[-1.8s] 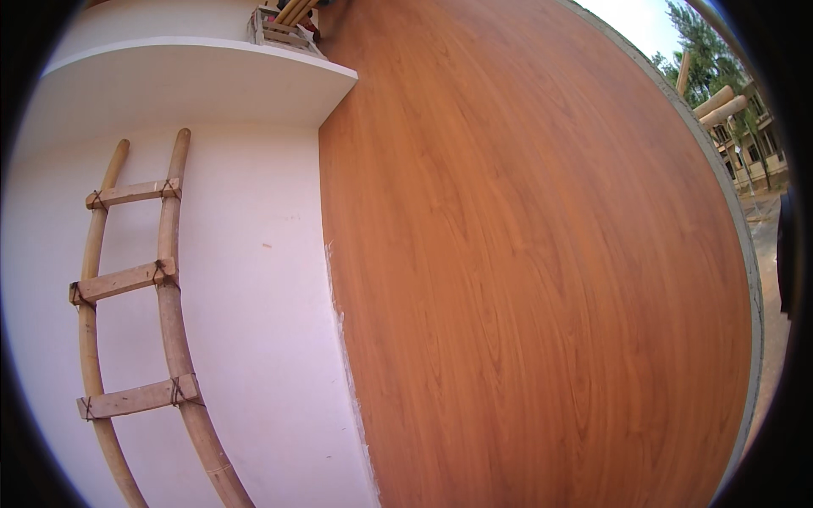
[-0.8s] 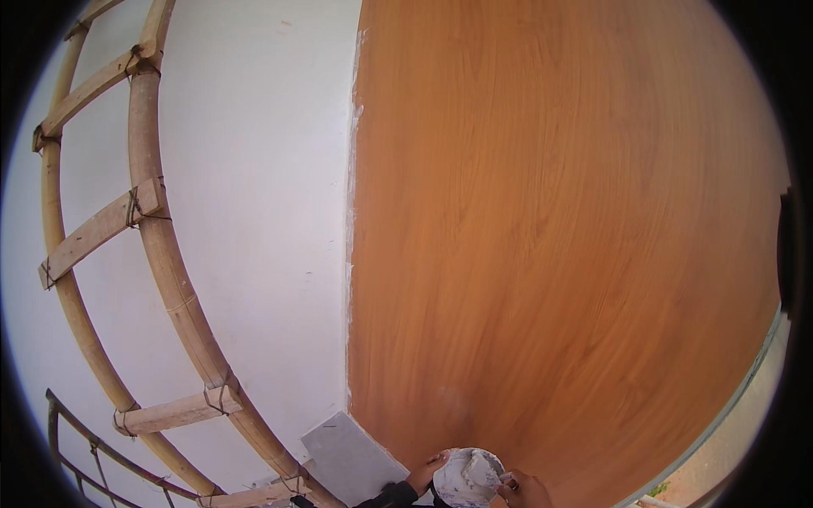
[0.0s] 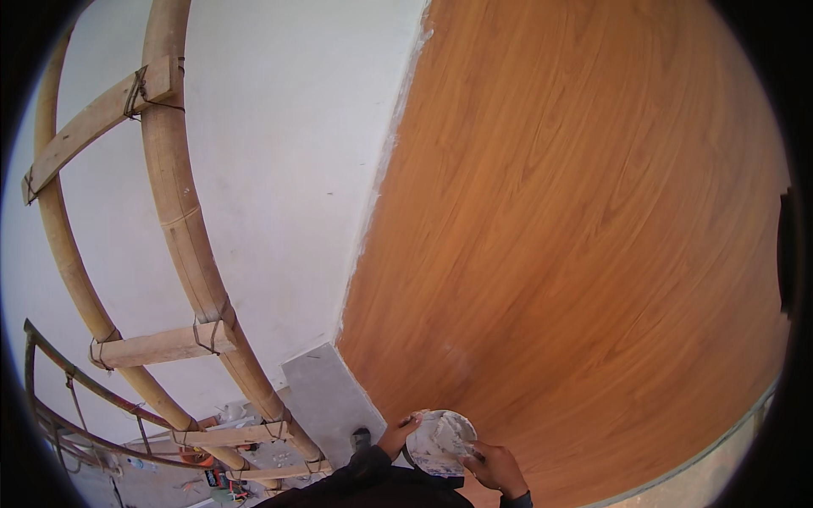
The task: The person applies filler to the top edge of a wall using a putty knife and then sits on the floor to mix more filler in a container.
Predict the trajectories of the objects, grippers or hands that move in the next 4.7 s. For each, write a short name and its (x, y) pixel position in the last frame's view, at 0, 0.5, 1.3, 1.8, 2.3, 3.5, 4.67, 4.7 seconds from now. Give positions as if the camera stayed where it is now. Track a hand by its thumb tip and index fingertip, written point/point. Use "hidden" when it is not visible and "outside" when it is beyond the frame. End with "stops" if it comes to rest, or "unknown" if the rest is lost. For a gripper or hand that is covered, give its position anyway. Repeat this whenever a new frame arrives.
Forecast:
small tub of white filler: (441, 442) (401, 424) (309, 334) (304, 326) (305, 343) (302, 331) stops
narrow putty knife with handle: (460, 446) (429, 427) (373, 243) (373, 142) (380, 99) (370, 103) (376, 89) (378, 87)
wide blue scraper blade: (441, 466) (411, 448) (326, 357) (320, 348) (324, 363) (316, 351) stops
left hand: (420, 417)/(428, 415) (370, 407)/(380, 405) (269, 327)/(284, 322) (265, 317)/(277, 314) (268, 340)/(276, 338) (265, 322)/(282, 319) (264, 312)/(281, 312) (265, 312)/(283, 312)
right hand: (463, 460)/(467, 447) (441, 444)/(439, 431) (376, 257)/(375, 241) (367, 150)/(367, 145) (372, 111)/(375, 101) (367, 113)/(370, 118) (375, 96)/(379, 90) (378, 91)/(382, 84)

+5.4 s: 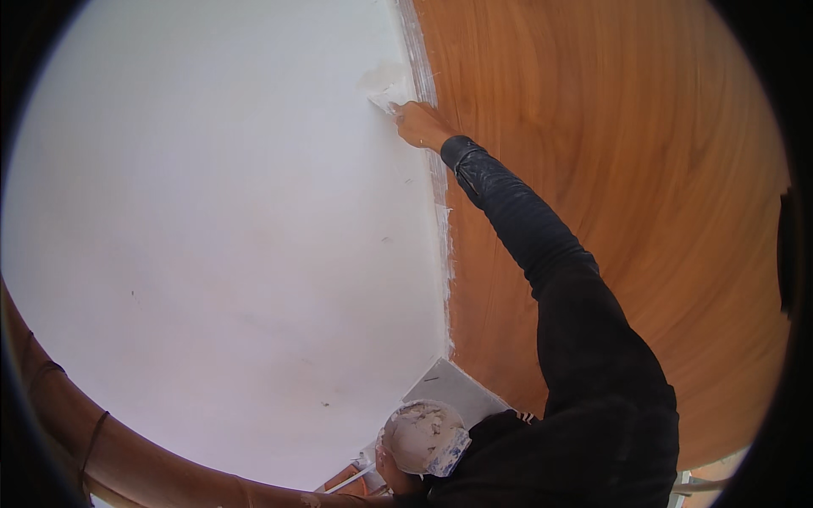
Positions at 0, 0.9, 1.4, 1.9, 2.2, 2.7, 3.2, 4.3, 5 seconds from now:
small tub of white filler: (423, 436) (444, 428) (444, 422) (448, 422) (445, 422) (443, 419) (447, 417) (462, 431) (465, 432)
narrow putty knife with handle: (389, 104) (406, 305) (377, 326) (372, 335) (326, 280) (261, 213) (206, 157) (233, 196) (190, 179)
wide blue scraper blade: (448, 453) (473, 437) (475, 430) (479, 427) (476, 429) (477, 424) (477, 424) hidden (490, 446)
left hand: (379, 448)/(392, 427) (409, 449)/(406, 441) (411, 442)/(412, 434) (414, 440)/(409, 433) (412, 440)/(407, 432) (410, 440)/(404, 431) (414, 438)/(410, 427) (420, 443)/(420, 430) (429, 444)/(427, 432)
right hand: (394, 116)/(400, 116) (414, 308)/(407, 308) (391, 330)/(382, 332) (384, 336)/(374, 339) (337, 287)/(321, 280) (285, 221)/(262, 212) (236, 151)/(212, 155) (249, 199)/(242, 191) (207, 195)/(197, 180)

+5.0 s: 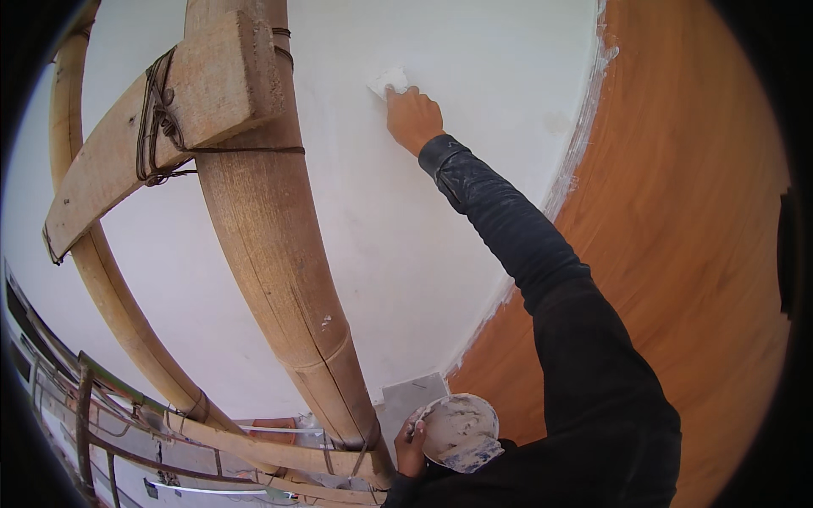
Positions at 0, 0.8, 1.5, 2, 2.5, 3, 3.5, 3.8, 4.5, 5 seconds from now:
narrow putty knife with handle: (390, 86) (405, 151) (399, 144) (400, 168) (409, 188) (403, 167) (402, 165) (421, 226) (474, 422) (454, 426)
right hand: (396, 107)/(392, 92) (418, 168)/(407, 152) (404, 166)/(401, 150) (412, 186)/(409, 174) (425, 203)/(411, 187) (412, 186)/(407, 169) (408, 184)/(406, 167) (438, 211)/(442, 203) (494, 424)/(481, 419) (481, 432)/(481, 430)

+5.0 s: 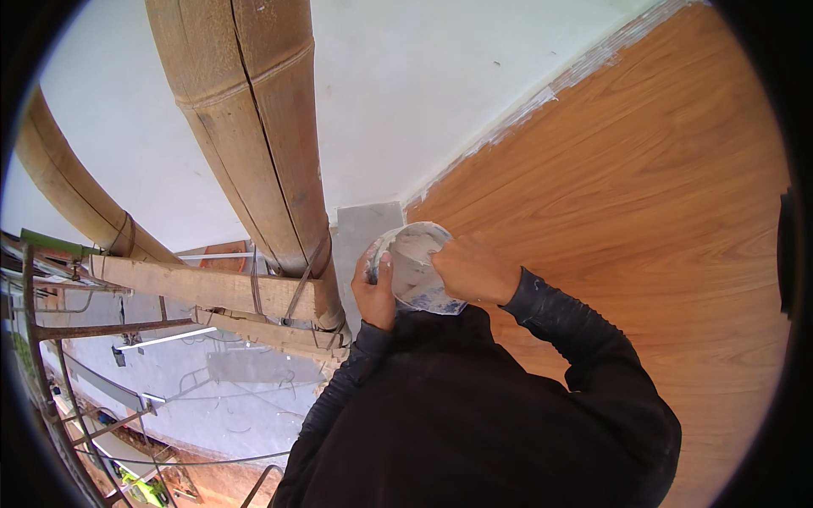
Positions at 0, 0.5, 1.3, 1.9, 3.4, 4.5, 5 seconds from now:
small tub of white filler: (419, 264) (427, 264) (428, 278) (436, 282) (429, 271) (471, 224) (462, 285)
narrow putty knife with handle: (420, 258) (449, 274) (435, 269) (436, 266) (440, 271) (479, 226) (467, 280)
wide blue scraper blade: (438, 300) (441, 296) (435, 309) (445, 316) (430, 305) (459, 266) (447, 317)
left hand: (385, 255)/(381, 243) (388, 252)/(387, 241) (388, 262)/(390, 251) (409, 262)/(406, 253) (401, 254)/(403, 246) (438, 199)/(431, 189) (431, 266)/(423, 244)
right hand: (451, 272)/(452, 270) (476, 278)/(469, 274) (466, 289)/(468, 286) (458, 284)/(456, 280) (459, 297)/(461, 292) (468, 148)/(477, 162) (412, 188)/(418, 193)

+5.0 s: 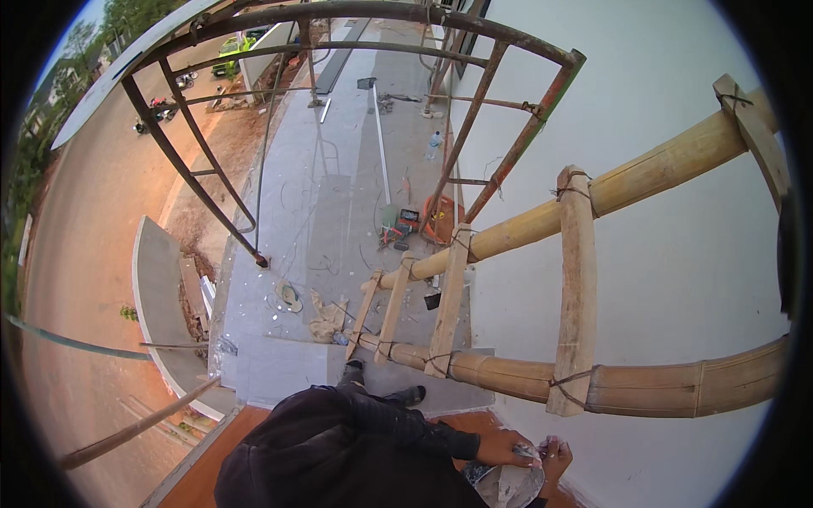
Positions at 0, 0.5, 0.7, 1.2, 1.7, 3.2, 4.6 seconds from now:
small tub of white filler: (506, 485) (496, 483) (491, 469) (446, 439) (285, 317) (348, 296) (337, 368)
narrow putty knife with handle: (511, 488) (500, 488) (497, 478) (454, 454) (292, 329) (340, 296) (335, 364)
wide blue scraper blade: (474, 475) (445, 472) (439, 462) (417, 455) (279, 350) (348, 283) hidden
left hand: (535, 465)/(534, 454) (500, 454)/(503, 446) (495, 436)/(494, 426) (441, 401)/(445, 389) (272, 292)/(282, 285) (389, 243)/(390, 245) (346, 255)/(345, 255)
right hand: (554, 437)/(549, 442) (504, 451)/(498, 452) (498, 443)/(491, 443) (462, 419)/(452, 419) (331, 338)/(328, 333) (331, 300)/(337, 309) (304, 342)/(308, 335)

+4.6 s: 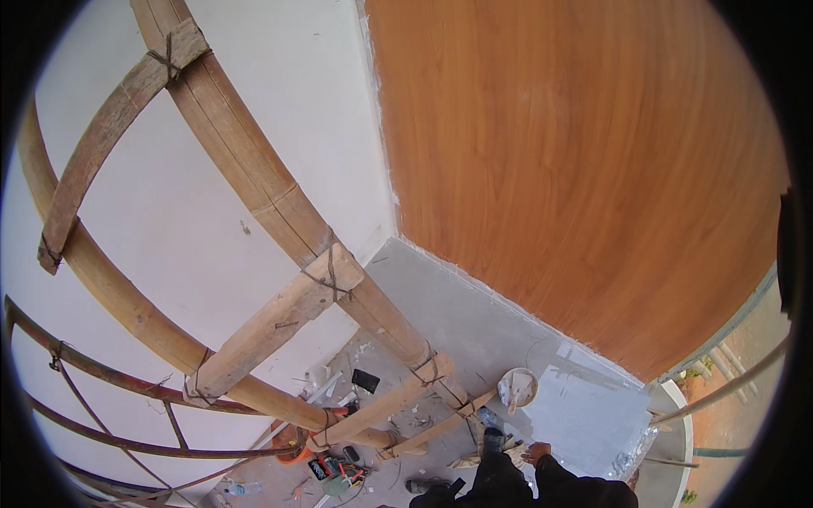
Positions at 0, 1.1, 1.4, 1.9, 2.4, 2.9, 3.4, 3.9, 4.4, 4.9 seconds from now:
left hand: (394, 505)/(396, 506) (415, 453)/(406, 448) (414, 415)/(405, 409) (411, 408)/(404, 402) (406, 406)/(401, 402) (402, 402)/(398, 400) (389, 416)/(388, 414) outside outside outside
right hand: (530, 440)/(520, 446) (520, 441)/(522, 440) (510, 423)/(511, 421) (496, 411)/(497, 409) (488, 408)/(487, 404) (469, 396)/(466, 390) (441, 404)/(436, 397) (472, 500)/(461, 499) outside/(432, 491) (438, 494)/(448, 487)

